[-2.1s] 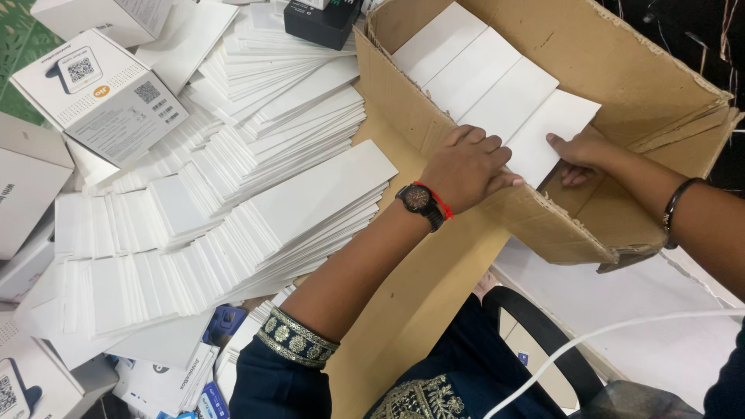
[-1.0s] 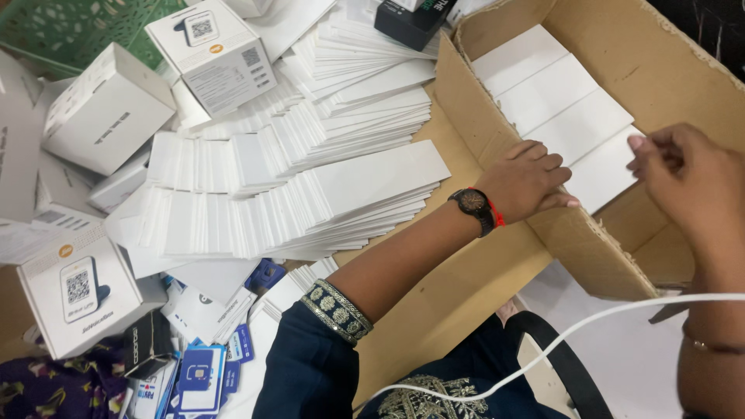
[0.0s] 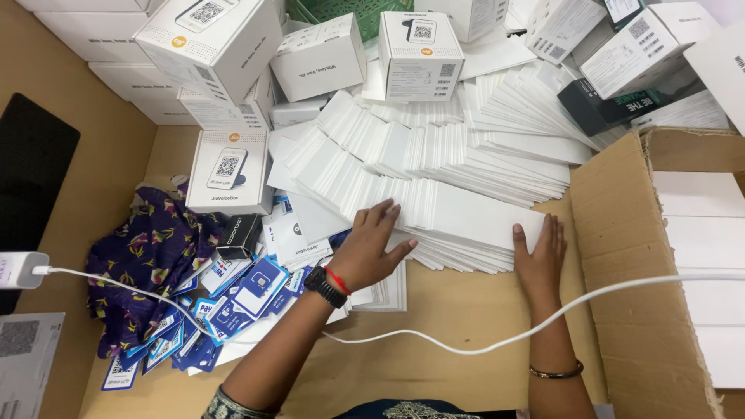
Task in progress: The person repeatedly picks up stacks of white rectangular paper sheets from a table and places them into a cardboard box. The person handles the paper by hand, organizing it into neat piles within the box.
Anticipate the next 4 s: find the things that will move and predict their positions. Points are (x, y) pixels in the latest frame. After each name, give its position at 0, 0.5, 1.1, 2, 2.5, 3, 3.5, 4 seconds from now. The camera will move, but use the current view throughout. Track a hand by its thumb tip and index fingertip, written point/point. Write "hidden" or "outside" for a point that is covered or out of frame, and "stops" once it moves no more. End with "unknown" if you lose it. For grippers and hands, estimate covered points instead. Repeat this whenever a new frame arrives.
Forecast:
stack of white paper sheets: (487, 219) (474, 214) (464, 214) (459, 224) (460, 228) (452, 231) (442, 247) (488, 267)
left hand: (413, 244)/(395, 206) (414, 228)/(395, 200) (405, 230)/(391, 213) (404, 231)/(392, 208) (409, 234)/(391, 204) (406, 231)/(384, 208) (400, 229)/(377, 213) (422, 267)/(414, 251)
right hand: (516, 227)/(551, 215) (502, 225)/(536, 207) (498, 226)/(549, 211) (487, 230)/(546, 210) (488, 230)/(537, 207) (490, 230)/(534, 206) (497, 230)/(532, 205) (545, 277)/(552, 268)

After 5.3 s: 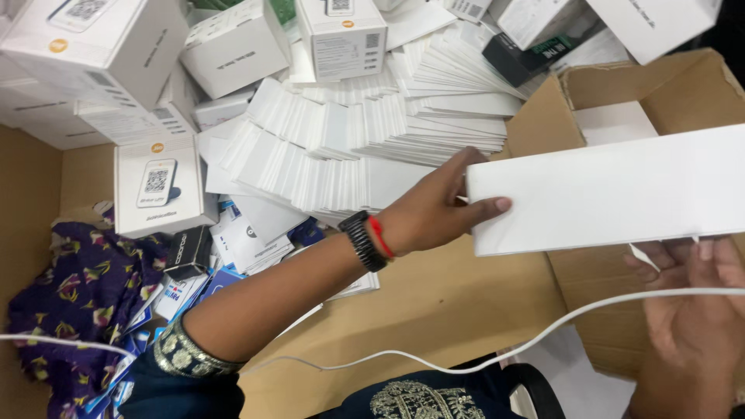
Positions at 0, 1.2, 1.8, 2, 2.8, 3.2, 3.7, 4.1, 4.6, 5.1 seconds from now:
stack of white paper sheets: (611, 192) (665, 259) (682, 258) (694, 248) (682, 258) stops
stack of white paper sheets: hidden (432, 195) (432, 195) (432, 195) (432, 195) (426, 186) (416, 190) (409, 204) (407, 227) (424, 229)
left hand: (504, 204)/(490, 179) (608, 271)/(614, 237) (619, 263)/(620, 240) (618, 271)/(620, 240) (545, 245)/(575, 190) (355, 228)/(349, 195) (420, 314)/(424, 312) (416, 239)/(414, 237) (417, 246)/(419, 245) (425, 250)/(425, 241)
right hand: (703, 243)/(682, 219) (694, 261)/(686, 291) (666, 259)/(679, 310) (632, 281)/(660, 254) (703, 288)/(718, 244) (445, 195)/(463, 165) (431, 198)/(446, 172) (427, 216)/(443, 187) (415, 237)/(428, 209) (435, 233)/(449, 205)

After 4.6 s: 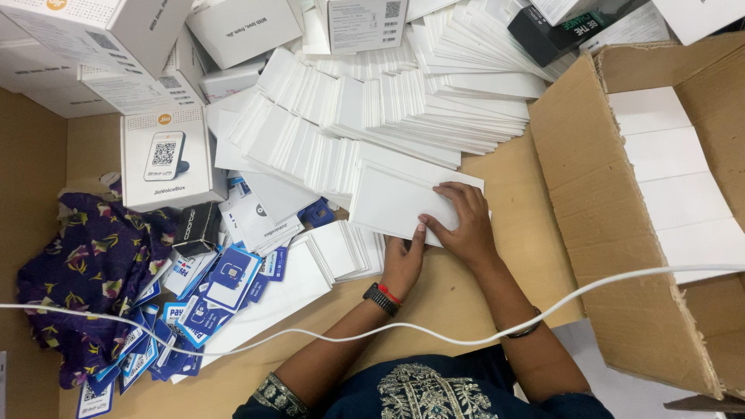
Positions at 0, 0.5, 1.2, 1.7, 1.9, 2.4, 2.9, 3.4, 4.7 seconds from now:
stack of white paper sheets: (413, 207) (432, 211) (503, 193) outside (714, 155) (669, 105) stops
left hand: (423, 227)/(424, 227) (432, 233)/(432, 223) (490, 220)/(486, 204) (668, 246)/(716, 220) (657, 225)/(690, 208) (654, 213)/(674, 203) (649, 209)/(673, 197) (511, 248)/(512, 216) (428, 231)/(428, 222)
right hand: (421, 218)/(436, 189) (443, 216)/(460, 186) (517, 224)/(511, 206) outside (739, 158)/(714, 158) (634, 127)/(617, 130) (650, 119)/(647, 139) (481, 78)/(482, 56) (458, 224)/(471, 210)

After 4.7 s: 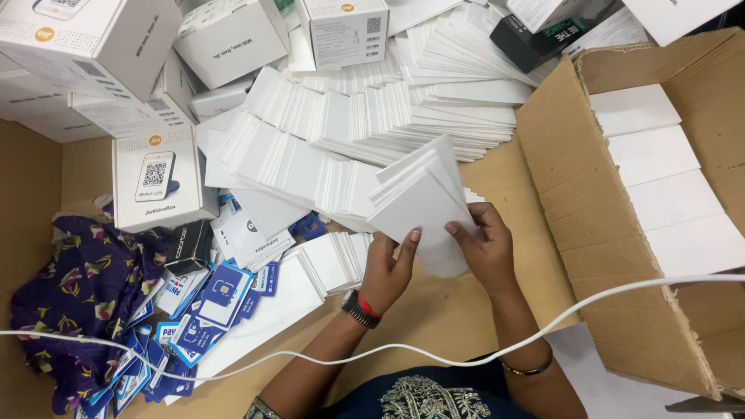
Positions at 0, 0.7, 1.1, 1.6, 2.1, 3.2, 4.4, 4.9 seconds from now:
stack of white paper sheets: (425, 204) (468, 206) (668, 219) (678, 163) (651, 140) (664, 143) stops
stack of white paper sheets: hidden hidden hidden (459, 196) (459, 196) (440, 201) (412, 231) (414, 238)
left hand: (417, 233)/(417, 225) (451, 232)/(447, 212) (574, 211)/(602, 213) (612, 240)/(683, 230) (618, 240)/(677, 230) (415, 241)/(423, 232) (408, 241)/(417, 242) (410, 246)/(417, 247)
right hand: (449, 226)/(460, 211) (478, 236)/(471, 222) (712, 215)/(698, 204) (696, 161)/(685, 168) (651, 153)/(647, 175) (439, 219)/(452, 179) (424, 241)/(445, 195) (425, 248)/(439, 205)

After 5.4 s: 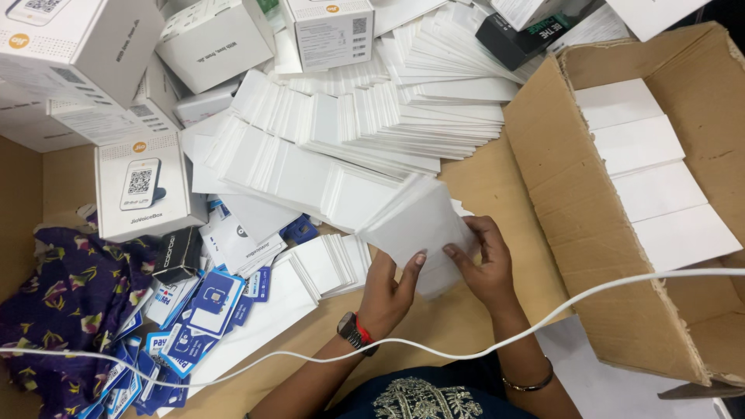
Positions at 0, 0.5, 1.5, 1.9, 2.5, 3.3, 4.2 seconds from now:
stack of white paper sheets: (421, 230) (476, 257) (699, 216) (665, 191) stops
stack of white paper sheets: hidden hidden (440, 216) (440, 216) (440, 216) (401, 231) (395, 230)
left hand: (420, 258)/(418, 245) (444, 266)/(444, 254) (616, 252)/(661, 242) (616, 252)/(656, 245) (579, 259)/(600, 231) (388, 251)/(402, 240) (390, 247)/(403, 239)
right hand: (445, 249)/(459, 224) (462, 264)/(462, 251) (725, 219)/(719, 228) (672, 204)/(660, 219) (718, 229)/(725, 212) (400, 252)/(401, 217) (407, 237)/(421, 194)

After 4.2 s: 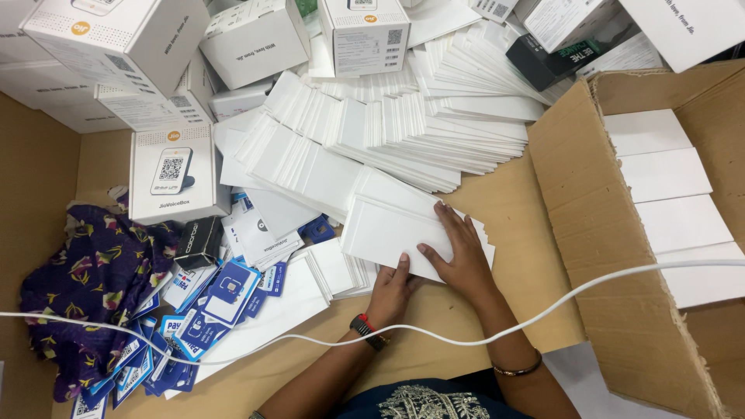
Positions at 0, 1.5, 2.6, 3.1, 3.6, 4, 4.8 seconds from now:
stack of white paper sheets: (410, 237) (481, 185) outside (667, 146) (647, 128) stops
stack of white paper sheets: hidden hidden (438, 210) (438, 210) (438, 210) (438, 210) (398, 234)
left hand: (403, 254)/(416, 248) (459, 220)/(454, 198) (663, 251)/(697, 232) (649, 254)/(670, 241) (656, 250)/(676, 238) (507, 258)/(506, 248) (385, 254)/(398, 245)
right hand: (420, 246)/(438, 205) (468, 216)/(475, 196) outside (675, 152)/(658, 161) (663, 109)/(659, 136) (478, 83)/(493, 90) (402, 258)/(424, 204)

